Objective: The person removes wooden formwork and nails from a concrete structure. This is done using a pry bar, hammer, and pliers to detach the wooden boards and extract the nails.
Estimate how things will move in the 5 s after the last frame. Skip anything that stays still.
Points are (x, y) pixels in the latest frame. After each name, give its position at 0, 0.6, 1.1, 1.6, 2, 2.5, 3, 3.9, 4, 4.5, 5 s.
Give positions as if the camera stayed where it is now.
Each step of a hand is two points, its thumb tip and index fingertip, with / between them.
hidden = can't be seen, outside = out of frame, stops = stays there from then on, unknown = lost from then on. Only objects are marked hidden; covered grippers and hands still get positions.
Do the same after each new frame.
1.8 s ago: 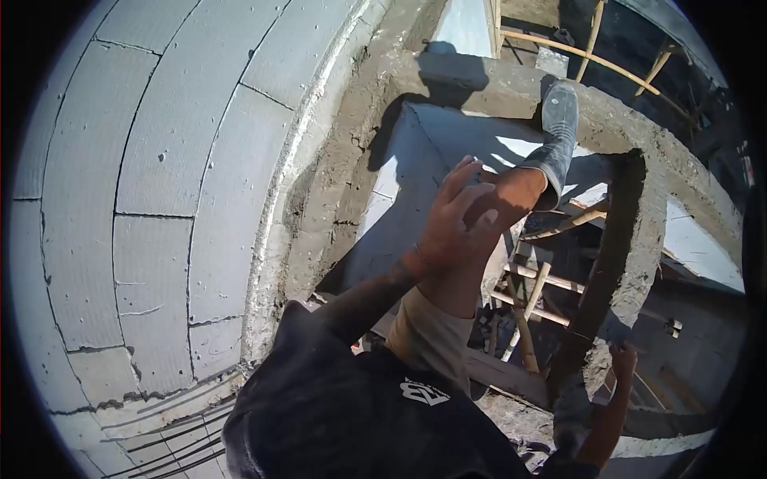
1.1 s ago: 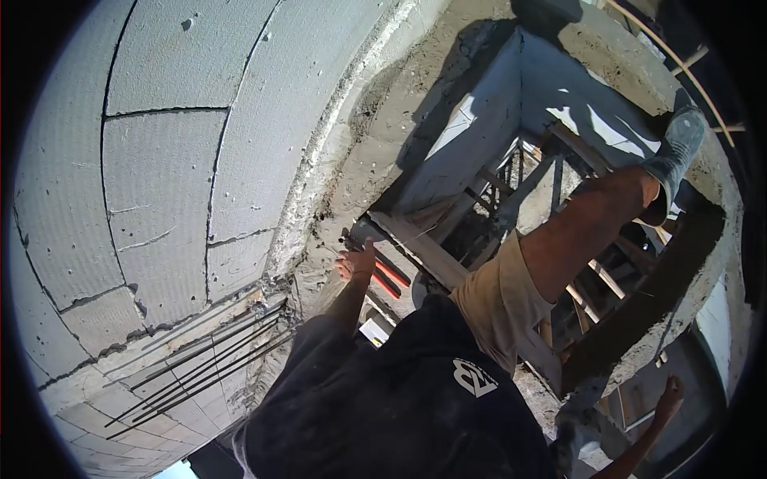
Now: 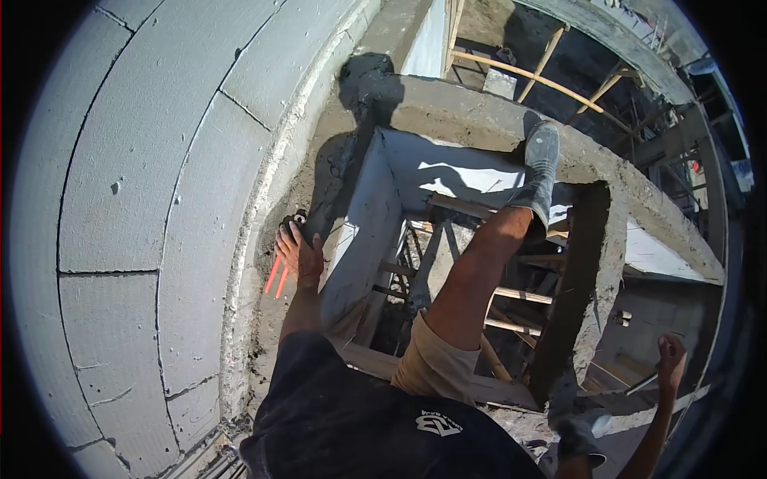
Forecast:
steel rebar pry bar: (645, 382) (668, 357) (639, 373) (626, 379) (616, 368) (613, 409) (603, 423) (583, 445) (571, 444) (557, 459) (559, 460)
wooden formwork board: (381, 364) (381, 364) (381, 364) (381, 364) (381, 364) (381, 364) (439, 385) (502, 401) (502, 400) (506, 403) (511, 399)
left hand: (316, 235)/(291, 221) (335, 235)/(318, 204) (337, 233)/(324, 205) (336, 234)/(324, 206) (335, 226)/(322, 205) (336, 234)/(316, 204) (469, 265)/(476, 237) (491, 401)/(490, 373) (485, 399)/(483, 378) (486, 401)/(484, 389) (485, 400)/(481, 388)
right hand: (663, 338)/(664, 339) (689, 305)/(687, 316) (668, 331)/(662, 346) (661, 336)/(647, 359) (654, 330)/(644, 346) (657, 381)/(640, 395) (635, 354)/(633, 357) (624, 446)/(602, 444) (612, 452)/(593, 447) (584, 477)/(569, 474) outside

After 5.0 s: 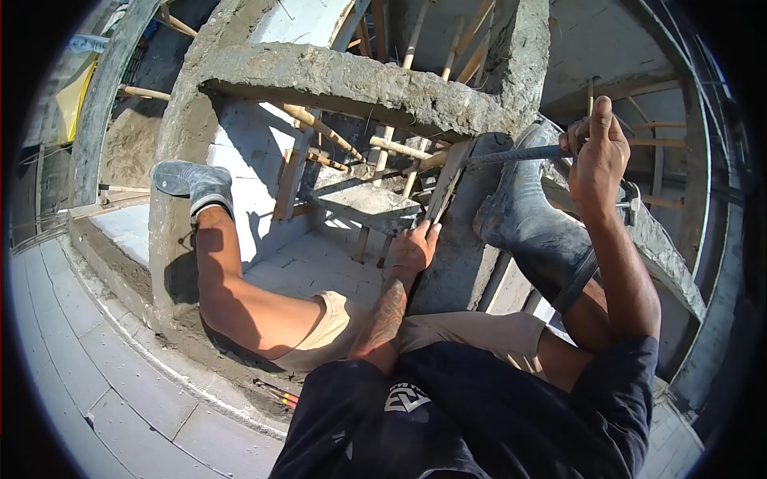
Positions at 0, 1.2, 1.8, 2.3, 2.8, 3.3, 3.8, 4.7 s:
steel rebar pry bar: (530, 153) (535, 149) (513, 154) (501, 118) (499, 119) (519, 111) (523, 110) (515, 113)
dark-handled claw hammer: (576, 175) (576, 175) (576, 175) (569, 163) (562, 153) (687, 122) (668, 139) (647, 102)
wooden formwork board: (441, 194) (441, 214) (445, 207) (461, 242) stops
left hand: (438, 227)/(428, 226) (437, 228)/(425, 220) (439, 226)/(428, 222) (529, 120)/(510, 132) (523, 118)/(505, 130) (537, 120)/(528, 121) (538, 120)/(525, 118) (528, 122)/(518, 120)
right hand: (607, 103)/(589, 127) (536, 129)/(548, 150) (521, 89)/(524, 113) (578, 71)/(567, 69) (558, 167)/(565, 153) (674, 129)/(658, 148) (640, 155)/(629, 163) (625, 125)/(623, 149)

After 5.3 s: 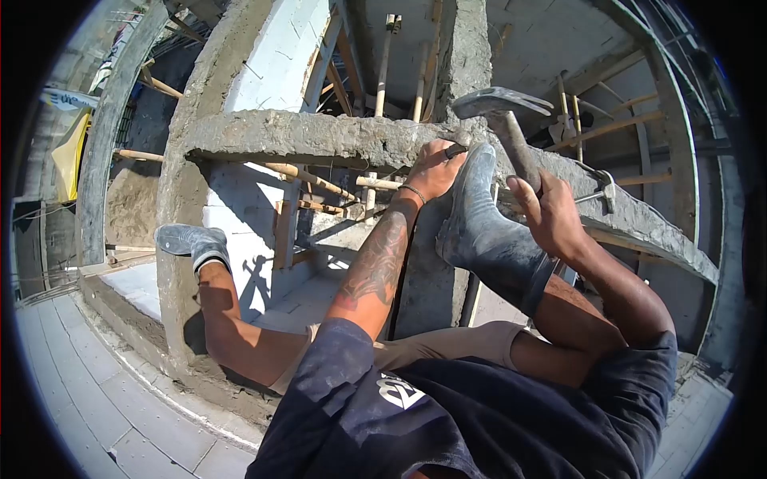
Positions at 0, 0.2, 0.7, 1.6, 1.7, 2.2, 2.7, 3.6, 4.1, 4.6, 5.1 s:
steel rebar pry bar: (453, 150) (455, 148) (443, 122) (398, 133) (398, 134) (439, 156) (373, 175) (376, 209) (351, 198) (349, 195) (356, 184)
dark-handled claw hammer: (515, 146) (575, 107) (552, 169) (529, 182) (521, 186) stops
wooden formwork board: (399, 281) (399, 281) (399, 281) (399, 281) (399, 281) (391, 189) (397, 219) (386, 237) (385, 241) (383, 245) (376, 242)
left hand: (465, 155)/(460, 155) (470, 153)/(456, 160) (456, 130)/(445, 139) (410, 116)/(404, 128) (409, 115)/(404, 127) (421, 193)/(400, 179) (407, 243)/(402, 247) (400, 243)/(398, 249) (394, 238)/(390, 240) (390, 243)/(379, 249) (389, 239)/(378, 247)
right hand: (510, 182)/(528, 191) (547, 149)/(550, 172) (545, 181)/(556, 194) (524, 162)/(539, 155) (492, 125)/(510, 117) (455, 108)/(469, 132) (350, 143)/(370, 151) (364, 212)/(374, 213) (338, 205)/(354, 203) (335, 201)/(353, 206) (341, 192)/(354, 193)

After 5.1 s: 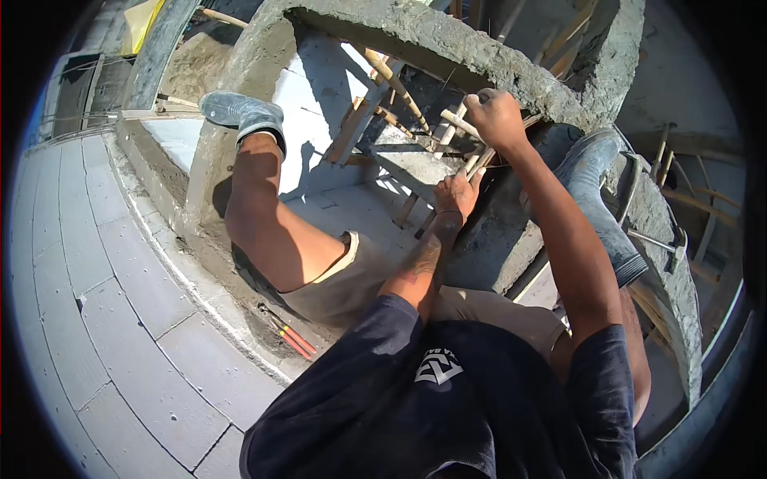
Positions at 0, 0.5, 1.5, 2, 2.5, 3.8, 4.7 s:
steel rebar pry bar: (485, 98) (493, 155) (495, 136) (505, 152) (462, 190) (491, 188) (538, 113)
wooden formwork board: (476, 168) (470, 186) (468, 183) (461, 200) (453, 223) (467, 190) (472, 181)
left hand: (479, 174)/(462, 177) (472, 194)/(455, 201) (464, 192)/(449, 200) (447, 215)/(425, 216) (432, 256)/(429, 242) (436, 199)/(432, 208) (549, 122)/(543, 120)
right hand: (467, 97)/(477, 107) (479, 149)/(484, 154) (488, 106)/(490, 117) (532, 122)/(544, 145) (483, 171)/(500, 195) (494, 171)/(494, 186) (691, 148)/(691, 155)

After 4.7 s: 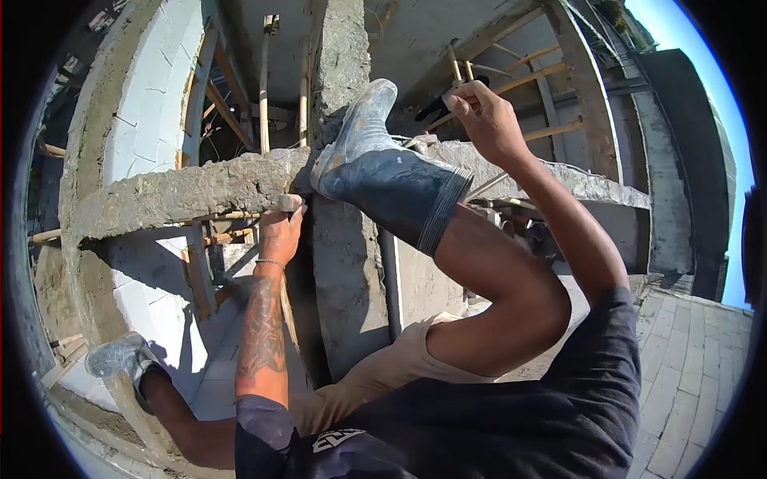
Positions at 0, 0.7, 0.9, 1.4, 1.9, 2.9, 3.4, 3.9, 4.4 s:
steel rebar pry bar: (289, 205) (283, 201) (288, 194) (288, 206) (297, 191) (291, 197) (294, 260) (293, 248) (286, 249)
dark-handled claw hammer: (419, 144) (428, 157) (485, 132) (318, 238) (416, 135) (469, 138) hidden hidden hidden
wooden formwork board: (288, 314) (288, 314) (288, 314) (288, 314) (288, 314) (288, 314) (288, 314) (288, 314) (293, 288)
left hand: (303, 205)/(299, 204) (298, 205)/(294, 200) (300, 202)/(295, 200) (300, 192)/(296, 185) (306, 202)/(300, 198) (310, 179)/(310, 202) (310, 238)/(308, 246) (309, 237)/(279, 234) (301, 294)/(300, 300)
right hand: (453, 101)/(459, 103) (434, 193)/(446, 187) (480, 155)/(485, 161) (326, 265)/(347, 258) (378, 206)/(386, 214) (479, 159)/(497, 163) (462, 189)/(471, 185) (300, 273)/(298, 234) (275, 255)/(286, 256)

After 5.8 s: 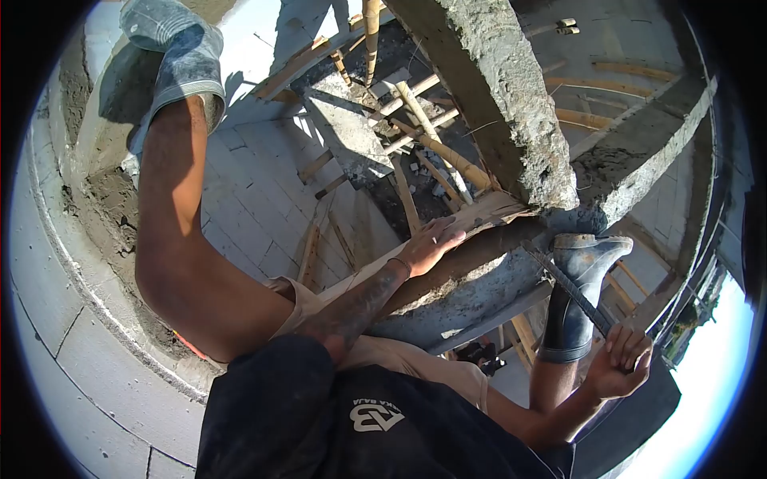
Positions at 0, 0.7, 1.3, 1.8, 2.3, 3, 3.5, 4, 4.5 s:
steel rebar pry bar: (585, 304) (547, 228) (542, 219) (492, 263) (412, 285) (227, 465) (259, 391) (235, 386) (220, 359)
wooden formwork board: (413, 249) (306, 390) (294, 326) (294, 322) (294, 322) (294, 322) (294, 322) (294, 322) hidden
left hand: (459, 237)/(456, 221) (167, 365)/(160, 341) (280, 335)/(267, 328) (261, 352)/(233, 336) (256, 349)/(233, 342) (255, 362)/(231, 350) (244, 356)/(227, 350) (233, 355)/(228, 352) (230, 349)/(218, 345)
right hand: (646, 352)/(627, 365) (639, 230)/(626, 253) (635, 217)/(609, 215) (599, 263)/(584, 291) (487, 287)/(488, 309) outside (258, 395)/(256, 384) (237, 391)/(233, 382) (215, 358)/(224, 354)

